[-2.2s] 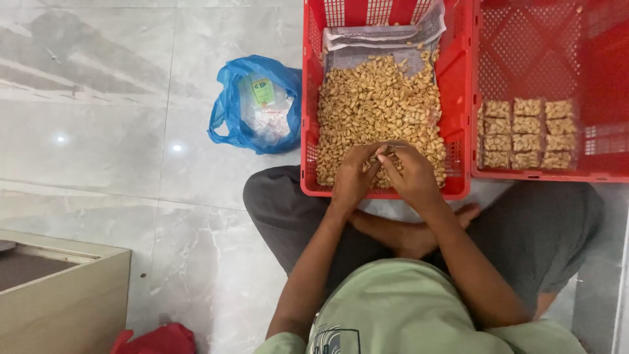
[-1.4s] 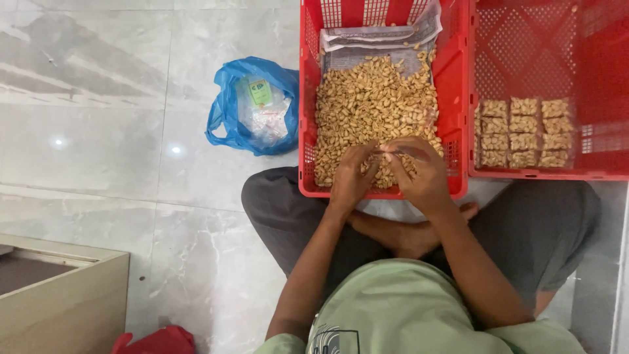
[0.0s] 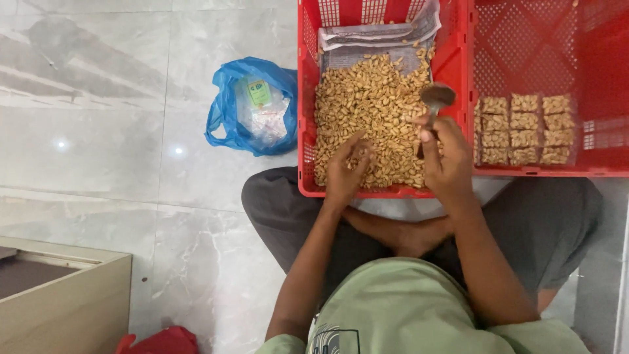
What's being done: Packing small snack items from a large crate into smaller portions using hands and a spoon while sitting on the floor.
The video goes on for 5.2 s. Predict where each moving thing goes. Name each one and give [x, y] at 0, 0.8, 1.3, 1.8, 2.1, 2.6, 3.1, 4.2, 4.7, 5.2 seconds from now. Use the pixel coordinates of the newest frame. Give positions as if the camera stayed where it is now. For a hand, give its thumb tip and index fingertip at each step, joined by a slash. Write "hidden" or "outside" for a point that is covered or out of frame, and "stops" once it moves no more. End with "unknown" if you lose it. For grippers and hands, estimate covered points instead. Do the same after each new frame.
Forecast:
metal spoon: [431, 113] [403, 176] [410, 143] [389, 141] [394, 126] [414, 144] [403, 145] [416, 130] [409, 124] [424, 124]
small clear snack packet: [362, 154] [352, 150] [354, 149] [356, 150] [360, 149] [366, 151] [369, 153] [375, 155] stops
left hand: [371, 155]/[364, 130] [364, 151]/[355, 125] [365, 151]/[358, 125] [369, 154]/[357, 124] [369, 155]/[361, 126] [372, 161]/[371, 139] [372, 160]/[369, 144] [380, 174]/[376, 147] [381, 170]/[384, 147] [380, 171]/[379, 149]
right hand: [423, 130]/[411, 122] [418, 175]/[410, 176] [434, 161]/[423, 149] [417, 157]/[407, 148] [417, 142]/[406, 132] [392, 145]/[393, 143] [386, 149]/[385, 147] [403, 140]/[404, 134] [397, 141]/[401, 135] [411, 137]/[413, 131]

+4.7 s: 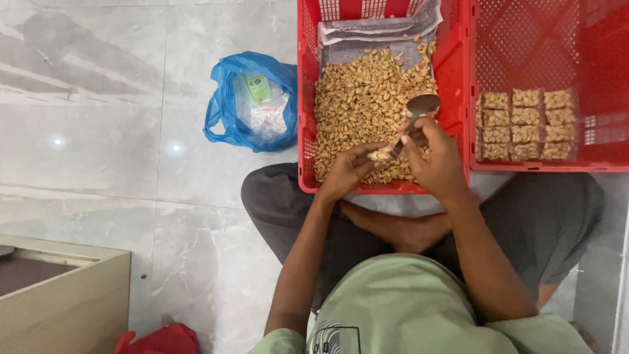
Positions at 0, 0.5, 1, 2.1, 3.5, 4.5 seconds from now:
metal spoon: [413, 120] [428, 120] [430, 122] [418, 112] [425, 136] [407, 138]
right hand: [401, 137]/[404, 131] [414, 133]/[417, 127] [412, 136]/[417, 128] [430, 137]/[425, 127] [440, 147]/[441, 145] [438, 153]/[431, 143]

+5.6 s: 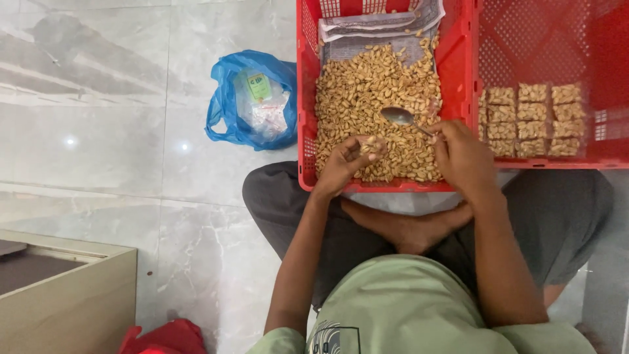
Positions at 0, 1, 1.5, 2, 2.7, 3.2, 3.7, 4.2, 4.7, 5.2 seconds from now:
metal spoon: [414, 125] [406, 142] [398, 133] [393, 144] [389, 146] [386, 137] [383, 147] [385, 145] stops
small clear snack packet: [371, 147] [367, 147] [364, 144] [362, 146] stops
left hand: [381, 158]/[377, 138] [371, 155]/[373, 136] [374, 153]/[372, 135] [373, 153]/[371, 135] stops
right hand: [440, 144]/[432, 132] [441, 157]/[434, 144] [432, 153]/[423, 146] [426, 157]/[418, 155] [420, 160]/[414, 156] [417, 154]/[410, 148] [414, 159]/[407, 156] [414, 157]/[409, 155] [411, 154]/[404, 153] [410, 156]/[403, 154]

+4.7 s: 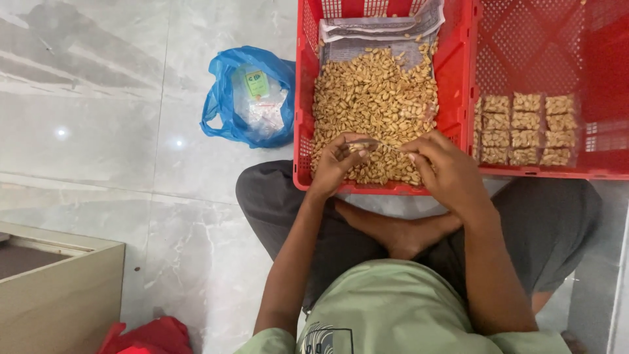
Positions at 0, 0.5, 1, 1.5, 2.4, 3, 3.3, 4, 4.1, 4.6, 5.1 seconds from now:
metal spoon: [382, 144] [382, 144] [395, 141] [398, 150] stops
small clear snack packet: [358, 148] [358, 149] [359, 148] [362, 150] [365, 154] stops
left hand: [368, 152]/[367, 135] [369, 152]/[368, 135] [368, 149]/[365, 133] [366, 151]/[363, 142] [367, 148]/[364, 145] [365, 145]/[365, 143] [371, 148]/[369, 144] [366, 146]/[365, 146] [368, 149]/[366, 146] [366, 147]/[366, 145] [358, 145]/[360, 146]
right hand: [411, 156]/[404, 155] [410, 159]/[403, 156] [415, 158]/[407, 148] [369, 148]/[370, 142] [371, 147]/[371, 144] [373, 148]/[373, 144] [375, 146]/[374, 145] [376, 146]/[377, 145] [373, 150]/[374, 146] [375, 147]/[378, 145] [376, 145]/[378, 145]

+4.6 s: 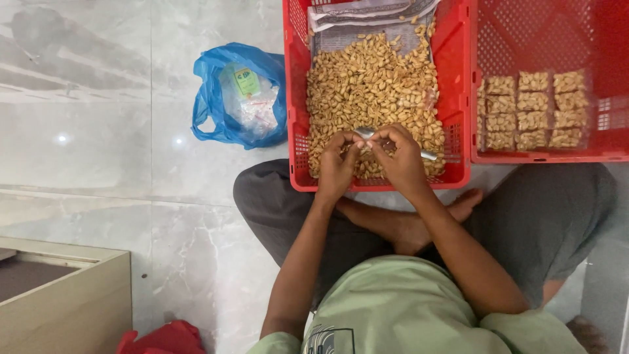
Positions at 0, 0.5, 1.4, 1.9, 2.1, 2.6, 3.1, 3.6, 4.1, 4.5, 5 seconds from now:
left hand: [361, 143]/[360, 141] [353, 142]/[356, 142] [352, 142]/[353, 141] [372, 153]/[363, 137] [368, 152]/[363, 142] [361, 156]/[358, 150] [362, 150]/[358, 149] [364, 144]/[358, 149] [362, 143]/[356, 148] [353, 153]/[363, 131] [362, 145]/[360, 142]
right hand: [370, 142]/[372, 140] [371, 141]/[373, 140] [370, 140]/[371, 140] [365, 146]/[374, 139] [367, 147]/[380, 144] [375, 135]/[369, 132] [363, 151]/[366, 133] [362, 152]/[371, 152] [366, 143]/[373, 148] [367, 144]/[374, 125] [362, 149]/[365, 141]

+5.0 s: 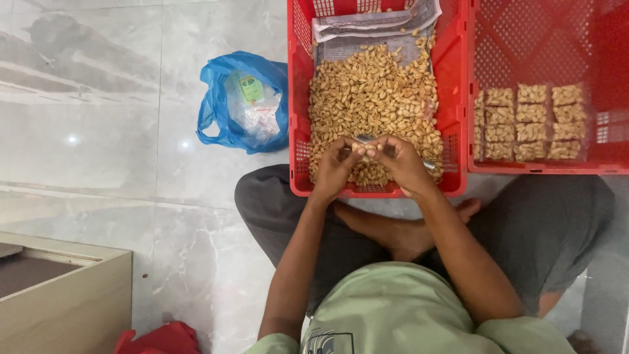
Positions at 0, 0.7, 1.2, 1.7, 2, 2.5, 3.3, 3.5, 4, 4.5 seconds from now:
right hand: [364, 154]/[367, 147] [365, 158]/[372, 154] [367, 154]/[370, 149] [367, 152]/[371, 149] [368, 148]/[369, 146] [374, 159]/[376, 135] [369, 151]/[372, 150] [370, 152]/[374, 153] [373, 150]/[377, 131] [369, 153]/[372, 149]

